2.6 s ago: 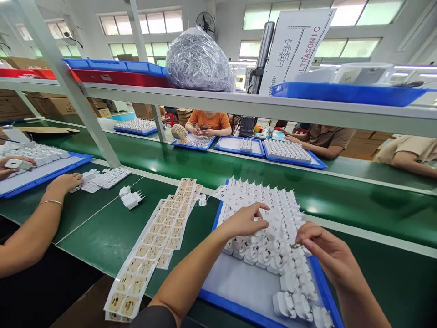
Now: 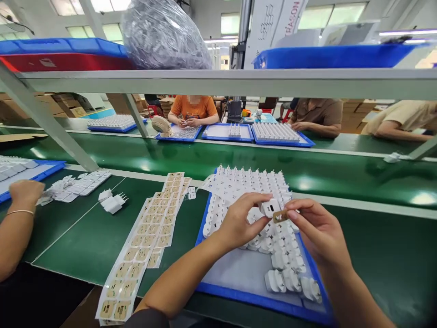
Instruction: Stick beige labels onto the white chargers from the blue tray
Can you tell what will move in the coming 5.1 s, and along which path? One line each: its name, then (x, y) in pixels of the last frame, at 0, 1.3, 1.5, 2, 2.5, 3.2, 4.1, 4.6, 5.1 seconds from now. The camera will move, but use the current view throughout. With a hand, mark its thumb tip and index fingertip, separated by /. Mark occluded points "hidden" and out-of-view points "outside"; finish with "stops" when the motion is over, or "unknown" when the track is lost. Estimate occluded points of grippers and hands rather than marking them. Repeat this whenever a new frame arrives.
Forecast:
white charger: (269, 208) (268, 211) (268, 211) (269, 211) (272, 211) (274, 212) (276, 214) stops
left hand: (266, 217)/(271, 200) (269, 218)/(276, 205) (269, 218)/(277, 205) (270, 218)/(277, 207) (270, 219)/(276, 205) (270, 221)/(275, 209) (270, 221)/(275, 211) (270, 221)/(282, 217) (272, 223)/(283, 220)

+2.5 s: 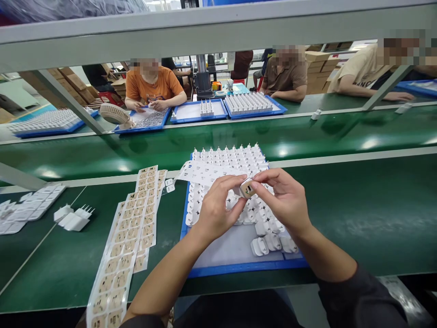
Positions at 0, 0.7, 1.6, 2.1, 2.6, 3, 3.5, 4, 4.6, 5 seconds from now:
white charger: (246, 188) (248, 189) (249, 191) (248, 192) (249, 193) (245, 187) (245, 187) (179, 165) (75, 229) (71, 219)
beige label: (249, 189) (249, 191) (249, 195) (251, 195) (252, 198) (246, 188) (246, 190) (207, 265) outside (178, 324)
left hand: (245, 196)/(247, 182) (245, 198)/(247, 186) (246, 198)/(246, 189) (245, 197)/(252, 194) (248, 199)/(253, 197) (244, 197)/(238, 181) (246, 196)/(240, 179) (186, 166)/(167, 150) (86, 231)/(76, 222) (83, 223)/(72, 214)
right hand: (252, 184)/(256, 182) (252, 182)/(256, 178) (251, 187)/(252, 183) (255, 188)/(257, 186) (257, 189)/(258, 187) (248, 194)/(248, 179) (255, 194)/(250, 195) unknown

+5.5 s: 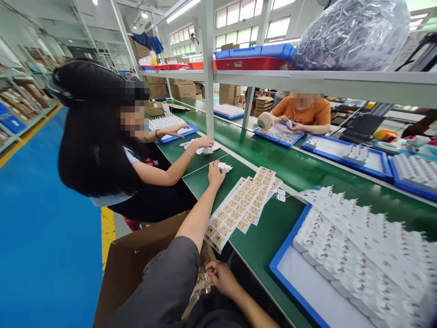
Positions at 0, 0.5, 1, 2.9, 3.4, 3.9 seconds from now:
empty white backing sheet: (362, 237) (362, 237) (362, 237) (362, 237) (333, 220) (332, 210)
small bunch of white chargers: (225, 167) (225, 167) (225, 166) (210, 158) stops
right hand: (202, 279)/(203, 272) (195, 282)/(195, 276) (198, 271)/(198, 269) outside (341, 243)/(344, 227) (348, 246)/(348, 228)

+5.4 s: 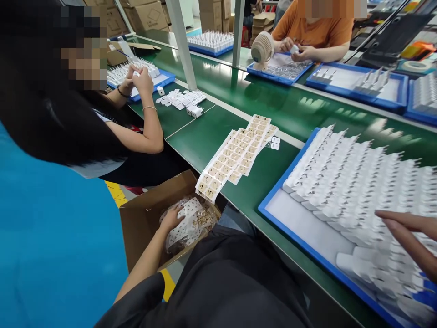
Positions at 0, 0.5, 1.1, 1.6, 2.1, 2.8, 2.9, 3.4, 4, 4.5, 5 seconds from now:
empty white backing sheet: (184, 223) (195, 231) (195, 231) hidden hidden hidden hidden hidden hidden hidden hidden
sheet of beige labels: (222, 164) (222, 164) (231, 164) (278, 202) (303, 217) (329, 222) (342, 223) (385, 202) outside (404, 222) (380, 206)
sheet of beige labels: hidden hidden hidden (232, 168) (230, 158) (260, 157) (267, 159) stops
left hand: (184, 210)/(184, 207) (209, 195)/(215, 183) (217, 171)/(218, 164) (263, 218)/(278, 206) (214, 181)/(214, 174) (268, 164)/(263, 154) (306, 181)/(305, 166) (331, 182)/(319, 172) (436, 229)/(426, 214) outside/(405, 200) (396, 183)/(381, 189)

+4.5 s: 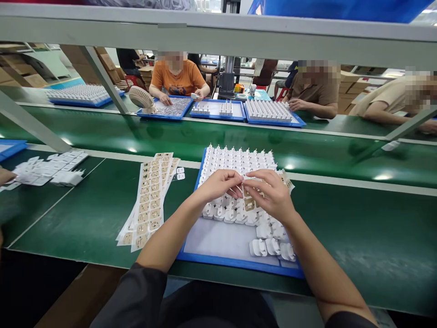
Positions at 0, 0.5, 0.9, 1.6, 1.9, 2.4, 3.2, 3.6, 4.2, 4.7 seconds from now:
sheet of beige labels: (258, 194) (248, 189) (265, 187) (260, 185) stops
white charger: hidden hidden hidden (224, 244) (217, 259) (214, 260) (214, 258) (214, 258) (214, 258) (214, 251)
beige label: hidden hidden (286, 210) (249, 295) (222, 296) (219, 263) (218, 261) (218, 261) (217, 260) (219, 266)
left hand: (249, 177)/(243, 185) (239, 174)/(237, 181) (250, 209)/(257, 198) (221, 251)/(223, 228) (221, 280)/(219, 246) (216, 265)/(217, 246) (216, 262)/(218, 245) (216, 262)/(218, 245) (216, 261)/(219, 245) (216, 259)/(216, 238)
right hand: (249, 185)/(242, 183) (254, 190)/(250, 190) (294, 210)/(294, 210) (258, 284)/(261, 285) (231, 283)/(235, 285) (227, 254)/(232, 243) (225, 251)/(230, 240) (225, 252)/(231, 241) (223, 252)/(230, 239) (225, 264)/(236, 258)

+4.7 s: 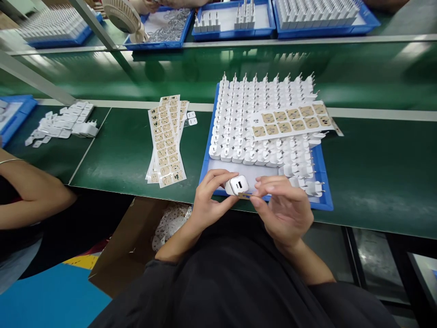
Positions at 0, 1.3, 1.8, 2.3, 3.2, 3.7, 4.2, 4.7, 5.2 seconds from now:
white charger: (237, 186) (237, 188) (237, 189) (237, 188) (237, 182) (234, 182) (233, 183) (219, 183) (144, 171)
beige label: (245, 196) (242, 189) (241, 190) (240, 189) (237, 183) (236, 192) (236, 190) (219, 186) hidden
left hand: (240, 192)/(239, 175) (240, 194)/(241, 176) (239, 192)/(241, 177) (239, 192)/(242, 177) (236, 188)/(231, 174) (238, 187)/(235, 184) (238, 188)/(233, 184) (224, 186)/(217, 177) (154, 172)/(140, 161)
right hand: (252, 195)/(267, 189) (248, 182)/(257, 167) (247, 182)/(256, 166) (245, 181)/(255, 164) (229, 191)/(239, 174) (239, 183)/(241, 180) (241, 184)/(239, 183) (226, 182)/(220, 182) (170, 229)/(169, 224)

